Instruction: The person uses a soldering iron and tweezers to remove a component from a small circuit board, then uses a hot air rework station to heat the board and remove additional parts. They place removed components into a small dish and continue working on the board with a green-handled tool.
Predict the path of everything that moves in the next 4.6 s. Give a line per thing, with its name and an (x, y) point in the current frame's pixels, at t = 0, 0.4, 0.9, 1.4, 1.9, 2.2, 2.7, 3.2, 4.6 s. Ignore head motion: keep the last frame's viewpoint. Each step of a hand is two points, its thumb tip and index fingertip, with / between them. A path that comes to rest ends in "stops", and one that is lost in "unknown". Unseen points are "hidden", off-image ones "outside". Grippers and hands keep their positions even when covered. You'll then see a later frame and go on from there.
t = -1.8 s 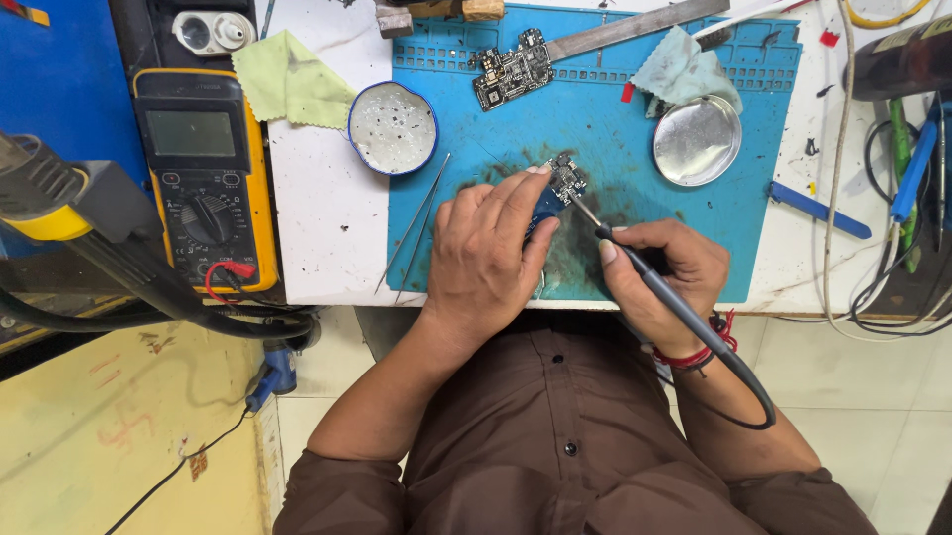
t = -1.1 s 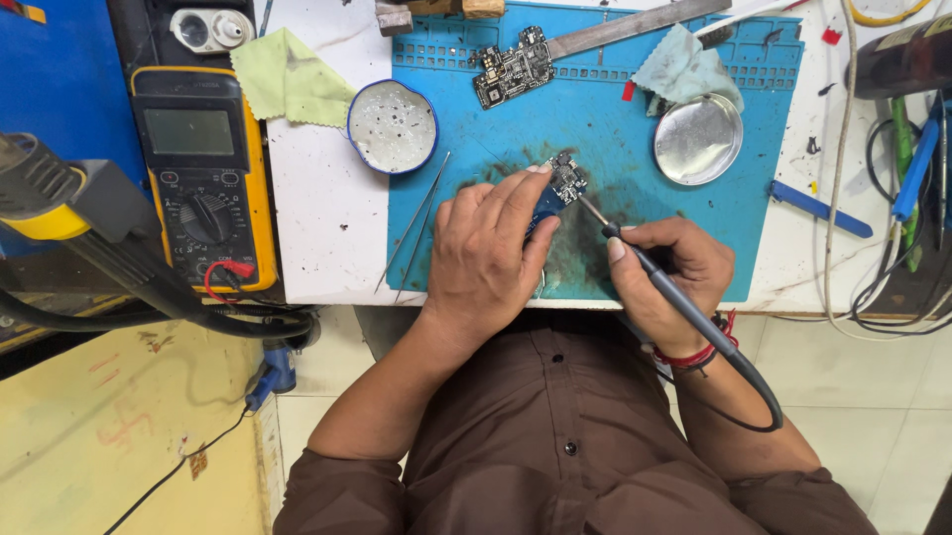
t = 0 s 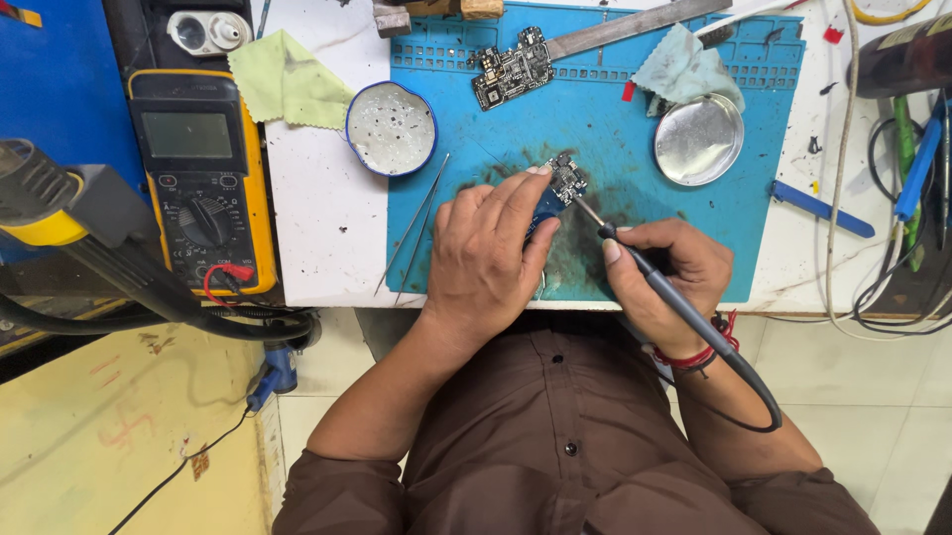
grey soldering iron: (659, 282) (656, 282) (656, 281) (676, 277) (703, 271) (721, 267) (721, 266) (719, 266) (651, 274)
blue circuit board: (552, 201) (551, 200) (552, 200) (552, 201) (568, 248) (562, 237) (561, 234) (559, 229) (558, 209)
left hand: (551, 227)/(544, 168) (551, 227)/(544, 169) (552, 228)/(545, 169) (551, 228)/(544, 170) (532, 263)/(583, 202) (553, 243)/(583, 180) (553, 248)/(598, 173) (555, 243)/(593, 171) (568, 251)/(541, 210)
right hand: (615, 240)/(626, 234) (613, 240)/(623, 234) (611, 242)/(621, 233) (631, 239)/(641, 225) (671, 228)/(686, 207) (702, 227)/(715, 206) (703, 229)/(717, 208) (696, 226)/(712, 207) (594, 231)/(609, 224)

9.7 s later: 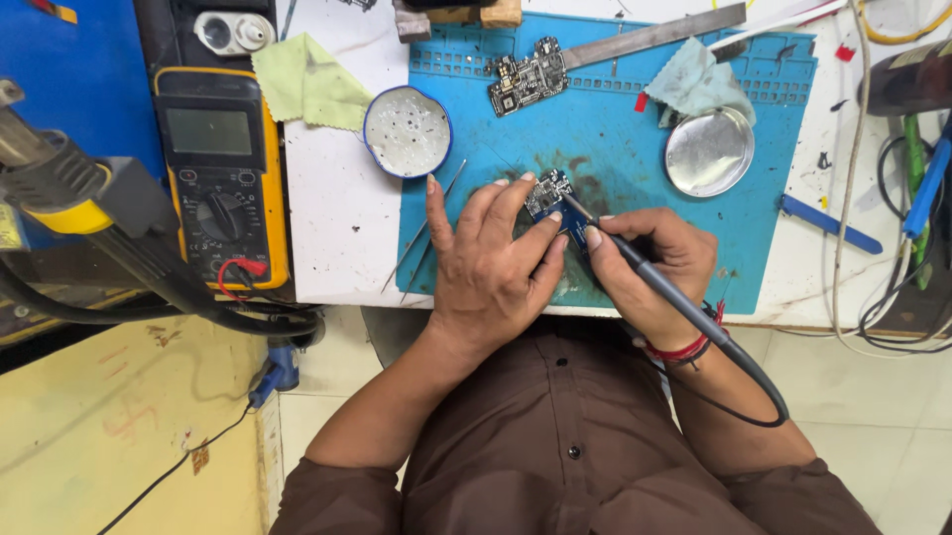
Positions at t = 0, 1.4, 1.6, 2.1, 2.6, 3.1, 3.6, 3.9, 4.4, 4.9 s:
grey soldering iron: (652, 275) (660, 272) (658, 273) (658, 269) (654, 273) (654, 275) (653, 279) (666, 265) (673, 274) (663, 259)
blue circuit board: (564, 215) (568, 216) (567, 217) (565, 216) (563, 217) (563, 218) (564, 219) (561, 214) (555, 222) (538, 210)
left hand: (562, 244)/(555, 217) (563, 226)/(554, 205) (563, 227)/(553, 206) (561, 225)/(551, 205) (561, 227)/(550, 210) (559, 228)/(550, 208) (560, 230)/(551, 210) (564, 239)/(548, 191) (557, 249)/(540, 181) (540, 241)/(520, 172)
right hand: (596, 230)/(607, 223) (605, 230)/(614, 224) (605, 230)/(613, 224) (605, 229)/(615, 224) (604, 232)/(612, 227) (604, 231)/(613, 227) (602, 236)/(613, 232) (618, 222)/(629, 216) (618, 226)/(626, 224) (609, 217)/(618, 210)

